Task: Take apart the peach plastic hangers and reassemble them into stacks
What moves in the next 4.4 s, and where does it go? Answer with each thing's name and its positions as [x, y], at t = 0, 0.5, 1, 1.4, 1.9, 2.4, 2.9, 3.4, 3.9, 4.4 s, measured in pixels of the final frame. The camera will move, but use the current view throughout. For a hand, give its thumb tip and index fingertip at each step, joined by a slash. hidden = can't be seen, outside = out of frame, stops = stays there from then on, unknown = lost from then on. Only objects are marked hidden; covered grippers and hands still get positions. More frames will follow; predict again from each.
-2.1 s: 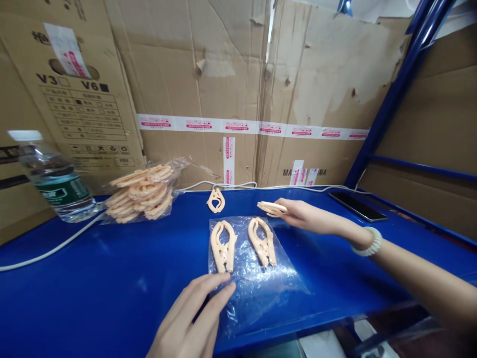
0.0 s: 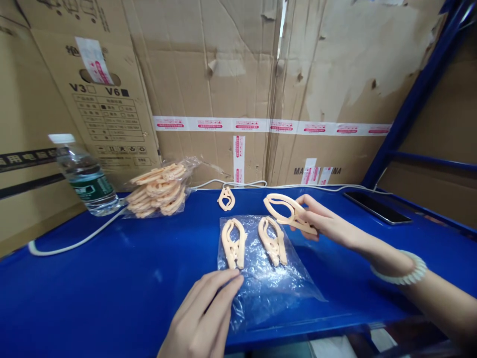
peach folding hanger: [289, 214] [279, 302] [248, 268] [232, 246] [229, 243] stops
peach folding hanger: [227, 198] [227, 198] [227, 198] [227, 198] [227, 198] [227, 198] [225, 202] [239, 206] [265, 207] [284, 317]
clear bag of peach hangers: [262, 266] [260, 265] [258, 260] [253, 256] [252, 257] [249, 257] [258, 270] [260, 272] [258, 271] [259, 266]
left hand: [222, 301]/[244, 282] [225, 296]/[243, 269] [222, 297]/[238, 268] [220, 296]/[238, 268] [216, 298]/[237, 270] [221, 299]/[238, 269] [223, 298]/[242, 277] [224, 299]/[243, 281] [224, 299]/[243, 278] [225, 299]/[240, 267]
right hand: [293, 211]/[296, 215] [318, 325]/[295, 322] [248, 327]/[239, 309] [238, 300]/[228, 278] [235, 322]/[223, 283] [248, 296]/[249, 304] [240, 200]/[217, 197] [250, 205]/[239, 204] [278, 198]/[269, 194] [307, 340]/[288, 357]

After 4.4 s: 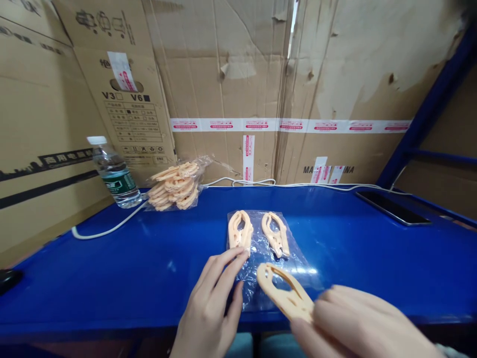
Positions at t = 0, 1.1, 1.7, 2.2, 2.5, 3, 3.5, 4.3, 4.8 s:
peach folding hanger: [241, 232] [241, 232] [241, 232] [241, 232] [241, 238] [241, 243] [240, 243] hidden hidden
peach folding hanger: [289, 295] [265, 241] [264, 233] [264, 233] [265, 238] [266, 244] [265, 242] hidden hidden
clear bag of peach hangers: [267, 255] [257, 257] [261, 250] [262, 248] [262, 246] [262, 251] [262, 252] [264, 252] [279, 243]
left hand: [236, 280]/[250, 254] [236, 281]/[251, 252] [227, 279]/[233, 269] [222, 280]/[224, 282] [223, 269]/[224, 275] [223, 273]/[227, 280] [227, 276]/[228, 280] [239, 318]/[253, 289] [371, 306]/[340, 276]
right hand: [309, 314]/[292, 328] [272, 261]/[274, 261] [304, 279]/[290, 255] [313, 263]/[312, 271] [310, 251]/[309, 265] [301, 256]/[304, 268] [302, 256]/[297, 262] [325, 253]/[301, 249] [298, 215]/[286, 218]

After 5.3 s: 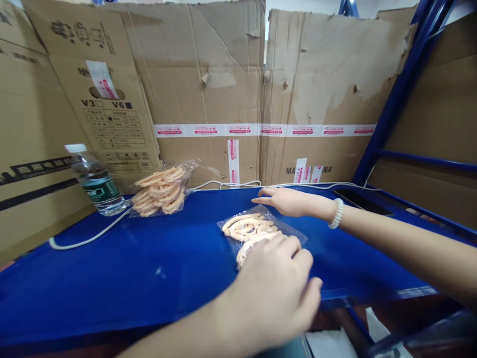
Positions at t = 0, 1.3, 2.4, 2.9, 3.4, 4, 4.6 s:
clear bag of peach hangers: [257, 232] [253, 244] [317, 205] [321, 192] [319, 194] stops
left hand: [319, 278]/[312, 272] [233, 249]/[247, 219] [323, 221]/[301, 203] [328, 206]/[308, 189] [272, 234]/[274, 208] [138, 178]/[132, 178] [151, 183]/[146, 186]
right hand: [274, 203]/[253, 201] [291, 250]/[288, 250] [320, 195]/[325, 194] unknown

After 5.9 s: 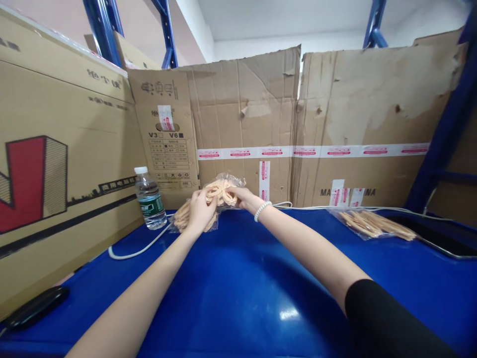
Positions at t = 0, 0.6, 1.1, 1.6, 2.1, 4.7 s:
clear plastic bag: [223, 190] [276, 229] [288, 234] [282, 230] [286, 241] [281, 245]
bunch of peach folding hangers: [219, 192] [272, 230] [278, 240] [273, 232] [271, 242] [270, 241]
left hand: [215, 196]/[213, 188] [260, 233]/[262, 224] [270, 238]/[270, 228] [274, 263]/[293, 255] [240, 241]/[248, 246] [242, 247]/[239, 247]

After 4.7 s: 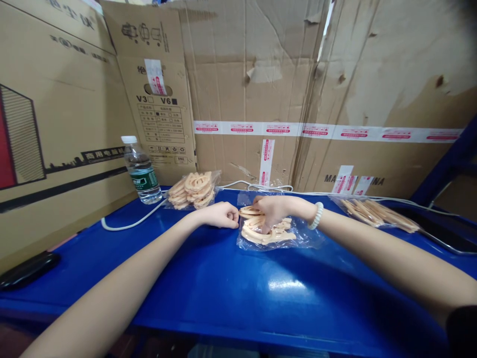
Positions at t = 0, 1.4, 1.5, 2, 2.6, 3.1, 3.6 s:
clear plastic bag: [277, 229] [277, 229] [278, 229] [275, 227] [272, 225] [278, 231] [297, 237]
bunch of peach folding hangers: [266, 224] [269, 200] [271, 193] [321, 186] [350, 195] [359, 198] [369, 193]
left hand: [237, 227]/[234, 227] [235, 227]/[233, 228] [235, 227]/[233, 228] [237, 226]/[233, 226] [243, 194]/[240, 190] [252, 194]/[249, 192] [263, 235]/[274, 236]
right hand: [262, 234]/[259, 221] [270, 202]/[267, 198] [273, 195]/[270, 192] [322, 187]/[318, 179] [348, 193]/[345, 187] [357, 194]/[353, 189] [367, 186]/[365, 181]

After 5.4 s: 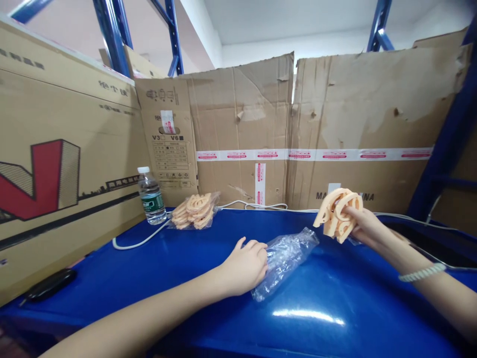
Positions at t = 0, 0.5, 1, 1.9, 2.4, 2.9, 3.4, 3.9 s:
clear plastic bag: [285, 261] [244, 206] [207, 194] stops
bunch of peach folding hangers: hidden hidden hidden [269, 231] [268, 245] [260, 235] [257, 216] [262, 219]
left hand: [266, 267]/[265, 267] [222, 210]/[221, 216] [197, 189]/[193, 186] [243, 239]/[251, 227] [248, 248]/[256, 232] [241, 242]/[256, 226] [244, 247]/[256, 234] [244, 250]/[257, 239]

